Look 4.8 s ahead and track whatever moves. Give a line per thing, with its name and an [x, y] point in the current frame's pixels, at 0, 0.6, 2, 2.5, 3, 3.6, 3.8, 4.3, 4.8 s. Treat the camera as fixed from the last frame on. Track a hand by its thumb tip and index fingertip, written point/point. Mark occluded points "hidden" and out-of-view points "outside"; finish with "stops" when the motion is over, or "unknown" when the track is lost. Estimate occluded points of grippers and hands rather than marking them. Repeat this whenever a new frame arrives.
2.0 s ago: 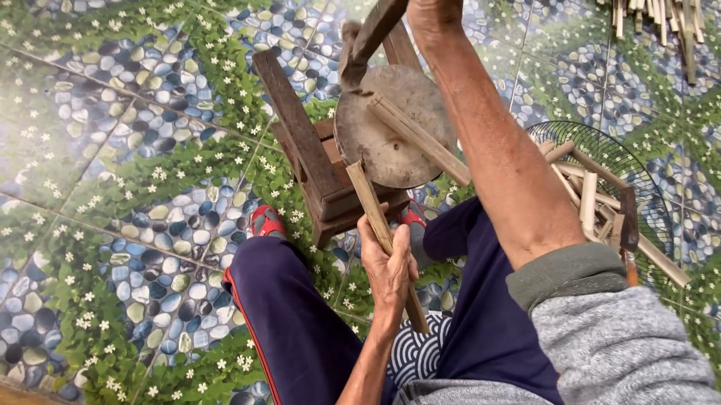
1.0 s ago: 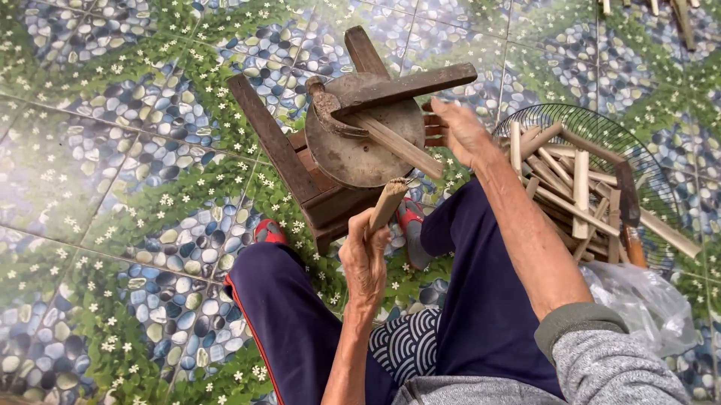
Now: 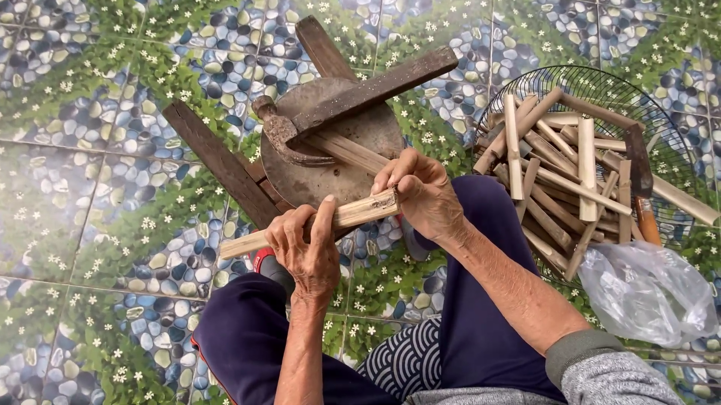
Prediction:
narrow split bamboo stick: [310, 225] [320, 228] [362, 220] [362, 231] [365, 226] [389, 236] [395, 265] [368, 278] [373, 272]
left hand: [327, 220]/[331, 198] [332, 227]/[330, 202] [372, 240]/[369, 249] [381, 232]/[368, 217] [382, 228]/[368, 220] [401, 245]/[399, 252] [398, 252]/[414, 249] [354, 245]/[382, 217] [365, 240]/[393, 212]
right hand: [397, 178]/[394, 182] [389, 176]/[386, 183] [688, 202]/[686, 203] [698, 345]/[692, 346] [675, 312]/[662, 317] [616, 231]/[615, 225] [499, 198]/[493, 185] [368, 180]/[362, 164] [387, 176]/[378, 169]

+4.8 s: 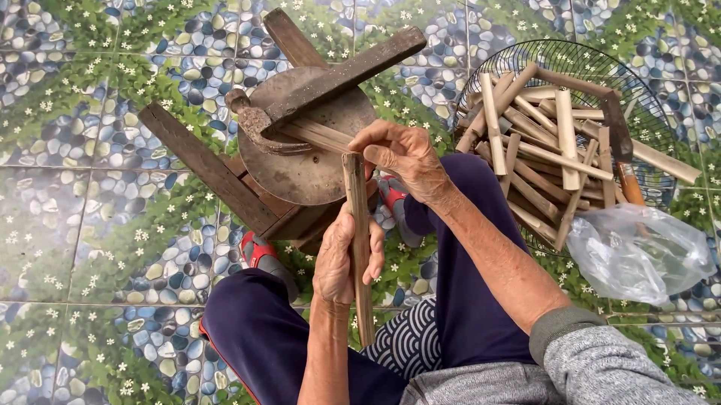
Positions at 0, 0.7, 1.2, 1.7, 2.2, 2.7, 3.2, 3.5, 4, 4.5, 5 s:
narrow split bamboo stick: [359, 245] [362, 234] [362, 237] [348, 231] [359, 240] [370, 234] [362, 214] [353, 207] [360, 207] [358, 231] [364, 234]
left hand: [348, 214]/[374, 187] [366, 216]/[360, 186] [365, 217]/[358, 187] [348, 212]/[339, 182] [345, 216]/[371, 187] [368, 217]/[378, 186] [366, 212]/[356, 183] [363, 209]/[341, 181] [372, 212]/[348, 184] [352, 212]/[364, 183] [352, 213]/[382, 200]
right hand: [364, 151]/[355, 145] [361, 166]/[361, 148] [360, 168]/[363, 154] [350, 179]/[364, 175] [367, 157]/[366, 147] [371, 167]/[359, 150] [366, 167]/[362, 148] [364, 168]/[358, 149] [370, 160]/[359, 148] stops

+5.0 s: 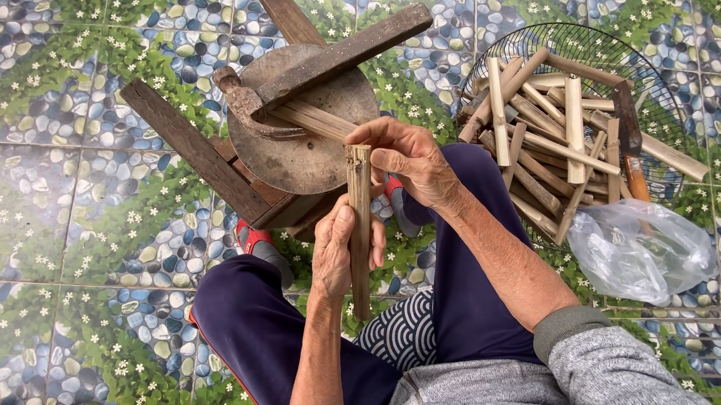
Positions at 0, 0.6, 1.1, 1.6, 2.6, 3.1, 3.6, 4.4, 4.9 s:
narrow split bamboo stick: [359, 230] [362, 233] [359, 226] [355, 200] [297, 196] [314, 173] [306, 192] [303, 197] [291, 211]
left hand: [347, 207]/[379, 193] [352, 210]/[381, 206] [358, 210]/[372, 193] [355, 205]/[357, 188] [312, 183]/[296, 164] [314, 181]/[305, 163] [312, 187]/[304, 169] [314, 188]/[301, 171] [312, 190]/[298, 169]
right hand: [370, 154]/[354, 140] [367, 171]/[354, 151] [370, 157]/[366, 145] [369, 164]/[360, 146] [676, 194]/[679, 202] [660, 257]/[658, 265] [636, 231]/[634, 237] [651, 271]/[661, 280] [614, 228]/[600, 231]

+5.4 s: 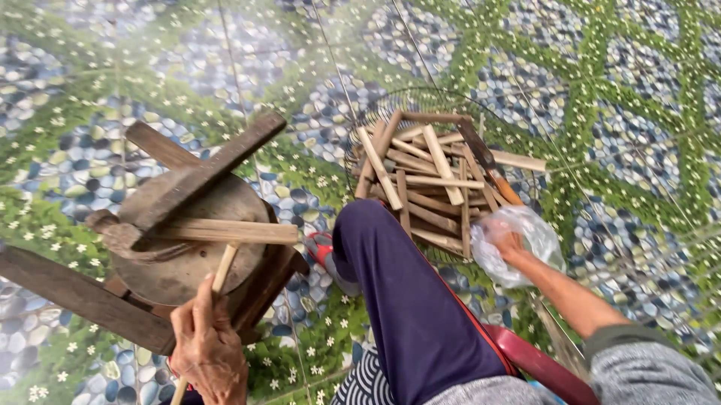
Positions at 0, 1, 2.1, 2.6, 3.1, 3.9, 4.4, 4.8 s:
claw hammer with dark wooden handle: [186, 191] [186, 191] [186, 191] [186, 191] [186, 191] [186, 191] [193, 189] [202, 189]
narrow split bamboo stick: [206, 315] [193, 331] [147, 350] [144, 353] [147, 352] [185, 338] [180, 345] [197, 338]
small metal nail: hidden hidden [217, 262] hidden hidden [174, 299] [189, 299] [201, 299]
left hand: [221, 296]/[207, 279] [214, 295]/[205, 275] [176, 316]/[184, 285] [173, 315]/[182, 286] [201, 291]/[189, 284] [190, 299]/[188, 293] [179, 305]/[181, 306] [201, 300]/[207, 303]
right hand: [485, 227]/[477, 228] [516, 197]/[518, 199] [212, 251]/[215, 251] [211, 253]/[215, 253] [211, 250]/[216, 251] [178, 289]/[182, 289] [193, 209]/[175, 190] [190, 218]/[181, 195]

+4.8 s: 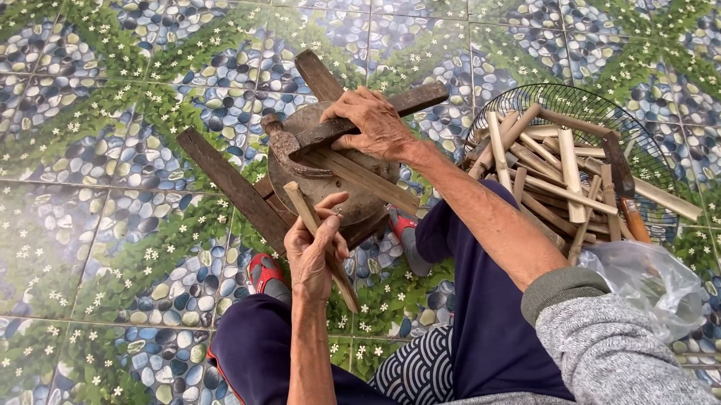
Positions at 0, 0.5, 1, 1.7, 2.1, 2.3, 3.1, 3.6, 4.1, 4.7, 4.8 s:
claw hammer with dark wooden handle: [349, 121] [374, 121] [366, 122] stops
narrow split bamboo stick: [322, 246] [327, 249] [314, 249] [317, 250] [315, 250] [315, 251] [318, 251] [320, 264] [318, 259] [317, 249] [317, 250]
wide split bamboo stick: [366, 180] [366, 180] [366, 180] [366, 180] [343, 176] [341, 188] [372, 203] stops
small metal nail: [337, 214] [343, 216] [322, 213] [338, 170] [346, 147] stops
left hand: [334, 216]/[336, 220] [340, 216]/[341, 218] [321, 214]/[323, 216] [299, 217]/[311, 204] [293, 221]/[289, 205] [295, 220]/[292, 209] [316, 227]/[320, 220] stops
right hand: [330, 145]/[328, 122] [339, 124]/[349, 108] [335, 165]/[331, 159] [344, 146]/[346, 143] [346, 178]/[350, 155] [357, 192]/[349, 173] [373, 211]/[372, 186] stops

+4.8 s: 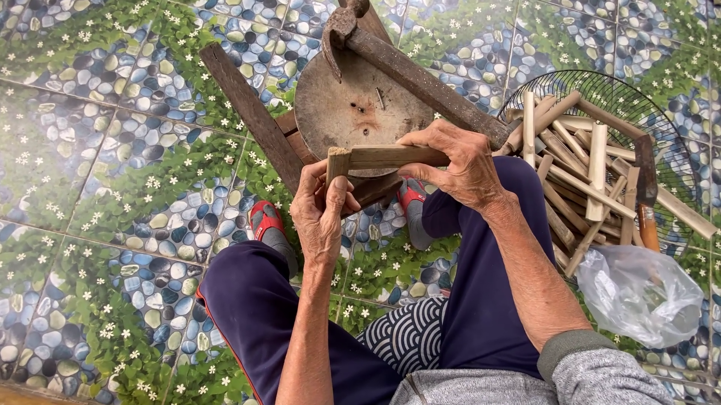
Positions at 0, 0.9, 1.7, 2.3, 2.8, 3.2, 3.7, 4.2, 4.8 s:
claw hammer with dark wooden handle: [406, 73] [406, 73] [406, 73] [406, 73] [406, 73] [406, 73] [407, 63] [555, 114] hidden
narrow split bamboo stick: [336, 197] [310, 156] [268, 121] [250, 117] [252, 115] [254, 115] [260, 118] [259, 111] [255, 117]
wide split bamboo stick: [406, 158] [447, 134] [370, 176] [376, 150] [391, 138] stops
left hand: [339, 176]/[341, 162] [365, 202]/[353, 188] [272, 141]/[251, 126] [262, 135]/[237, 124] [281, 132]/[237, 116] [286, 137]/[239, 116] [283, 138]/[244, 115] [288, 136]/[248, 116] [283, 137]/[241, 120]
right hand: [398, 166]/[402, 142] [401, 146]/[402, 141] [346, 201]/[348, 186] [372, 170]/[366, 138] [366, 154]/[355, 129] [365, 142]/[358, 116] [409, 79]/[418, 59] [548, 130]/[560, 127] [526, 93]/[527, 81]

